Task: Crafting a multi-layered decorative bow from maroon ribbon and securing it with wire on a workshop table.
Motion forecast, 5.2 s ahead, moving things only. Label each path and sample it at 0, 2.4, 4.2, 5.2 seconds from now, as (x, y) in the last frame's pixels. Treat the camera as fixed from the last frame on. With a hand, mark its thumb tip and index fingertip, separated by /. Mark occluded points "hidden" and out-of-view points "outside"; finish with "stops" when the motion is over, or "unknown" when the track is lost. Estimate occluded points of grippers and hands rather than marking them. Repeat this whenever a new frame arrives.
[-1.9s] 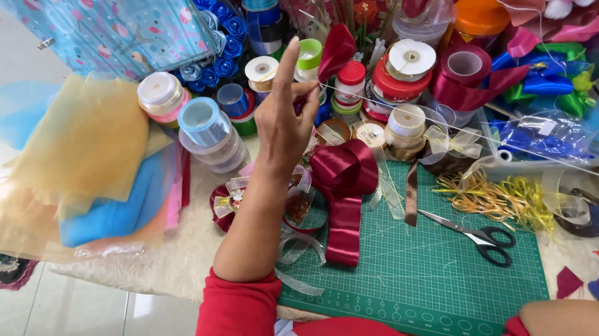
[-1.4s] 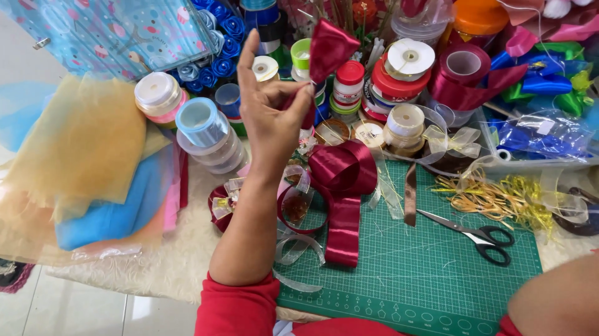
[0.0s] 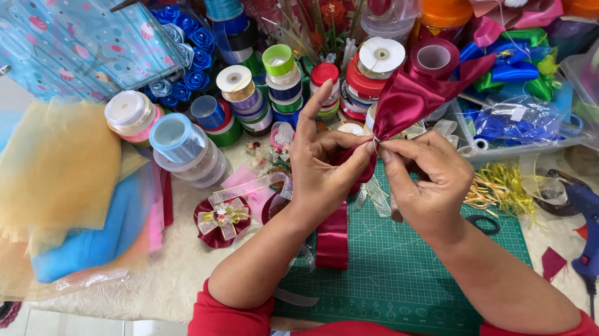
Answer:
maroon satin bow: (376, 140) (334, 130) (330, 113) (250, 87)
needle with white thread: (380, 143) (328, 147) hidden hidden
left hand: (374, 144)/(331, 83) (332, 134)/(294, 60) (319, 119)/(308, 77) (243, 92)/(201, 69)
right hand: (384, 146)/(385, 141) (512, 115)/(536, 101) unknown

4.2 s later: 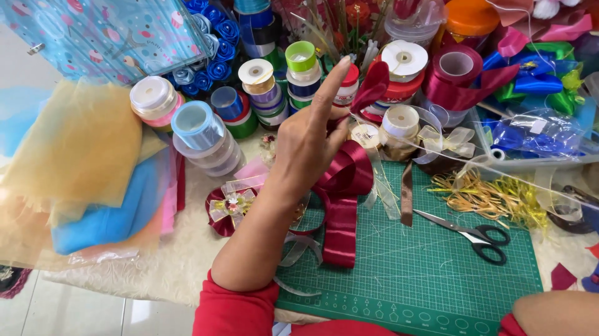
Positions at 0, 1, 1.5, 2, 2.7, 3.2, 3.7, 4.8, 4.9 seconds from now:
maroon satin bow: (353, 111) (282, 79) (356, 123) (392, 161) (410, 182) (413, 185) (413, 189) (413, 175) (420, 181)
black-handled scissors: (465, 232) (465, 232) (465, 232) (481, 241) (429, 241) (430, 240) (426, 239) (516, 256) (516, 256)
needle with white thread: hidden hidden (393, 208) (414, 232) stops
left hand: (341, 117)/(336, 73) (270, 84)/(236, 57) (337, 121)/(327, 76) (383, 162)/(387, 110) (400, 184)/(410, 121) (402, 189)/(414, 125) (400, 191)/(416, 126) (402, 182)/(407, 118) (406, 187)/(412, 121)

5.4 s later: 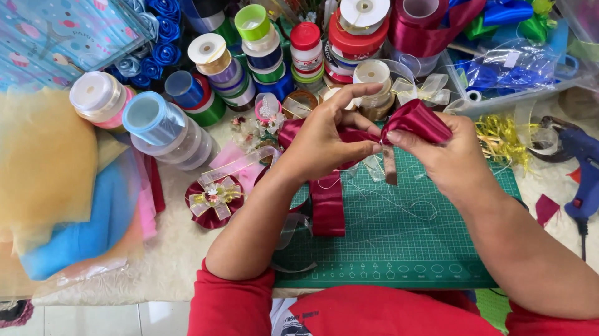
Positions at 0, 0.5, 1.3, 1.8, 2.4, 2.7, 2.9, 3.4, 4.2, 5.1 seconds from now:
maroon satin bow: (382, 139) (383, 124) (371, 117) (358, 147) stops
needle with white thread: (398, 203) (398, 203) (386, 194) (392, 118) (378, 102) (373, 115) (377, 112) (375, 106) (380, 107) (385, 102)
left hand: (382, 151)/(382, 88) (380, 132)/(366, 68) (372, 118)/(348, 58) (399, 130)/(394, 103) (373, 104)/(369, 104) (377, 118)/(375, 116) (376, 115)/(376, 107) (372, 104)/(385, 108) (382, 105)/(381, 110) (383, 106)/(383, 105)
right hand: (390, 134)/(399, 134) (386, 130)/(389, 117) (373, 142)/(375, 141) (391, 121)/(392, 120) (379, 109)/(385, 91) (377, 113)/(380, 103) (378, 109)/(381, 109) (382, 104)/(384, 108) (388, 104)/(386, 112) (393, 95)/(392, 103)

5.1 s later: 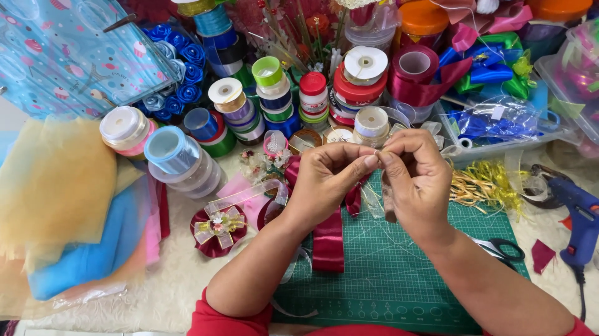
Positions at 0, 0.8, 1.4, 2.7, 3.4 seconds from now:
needle with white thread: (379, 154) (382, 159) (385, 165) (378, 158) (372, 158)
left hand: (378, 157)/(378, 156) (378, 162)/(380, 160) (381, 167)/(384, 162) (379, 168)/(379, 155) (364, 158)/(366, 156)
right hand: (387, 147)/(386, 154) (390, 153)/(391, 156) (393, 160)/(395, 158) (380, 158)/(368, 163) (375, 158)/(376, 156)

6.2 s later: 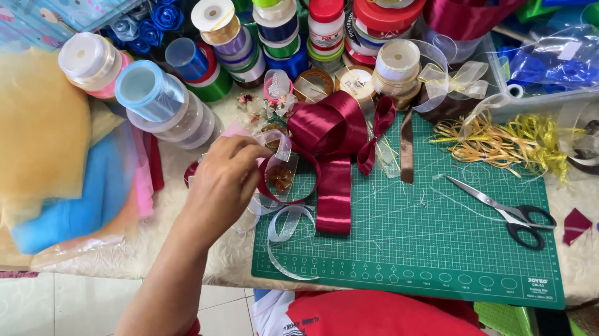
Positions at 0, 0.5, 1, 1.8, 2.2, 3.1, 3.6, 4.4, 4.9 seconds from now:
wide maroon ribbon loop: (288, 176) (287, 181) (306, 112) (414, 138) (373, 104) (396, 58) (420, 54) (410, 65) (412, 68)
left hand: (259, 162)/(268, 156) (252, 203)/(261, 185) (252, 159)/(260, 146) (382, 79)/(357, 13) (364, 53)/outside (365, 38)/outside (387, 47)/outside (414, 68)/outside (406, 69)/outside

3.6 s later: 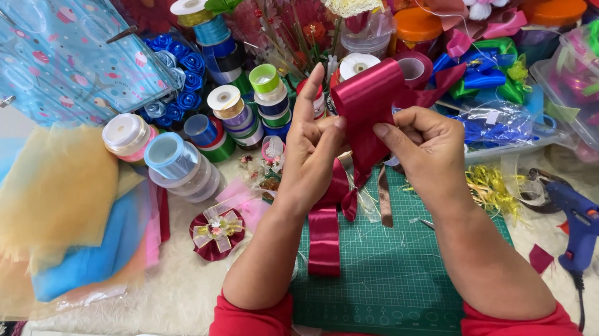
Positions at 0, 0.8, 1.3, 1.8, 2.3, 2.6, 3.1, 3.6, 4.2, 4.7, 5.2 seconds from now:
wide maroon ribbon loop: (368, 119) (362, 127) (366, 129) (361, 130) (379, 177) (383, 183) (381, 181) (381, 177) (354, 138) (340, 127) (344, 133)
needle with white thread: hidden hidden hidden hidden (394, 162) (394, 184) (396, 181) (391, 166) (378, 142) (370, 128) hidden
left hand: (341, 117)/(319, 65) (361, 129)/(321, 66) (358, 130)/(310, 67) (365, 135)/(318, 69) (355, 155)/(362, 168) (366, 173)/(367, 176) (360, 172)/(363, 169) (359, 165)/(352, 167) (360, 140)/(352, 110) (351, 126)/(327, 79) (349, 132)/(323, 80)
right hand: (376, 128)/(379, 130) (387, 129)/(386, 115) (384, 126)/(385, 118) (379, 131)/(381, 124) (403, 159)/(405, 154) (412, 176)/(414, 168) (411, 178)/(413, 165) (403, 170)/(404, 163) (364, 140)/(370, 140) (387, 126)/(373, 127) (368, 151)/(362, 139)

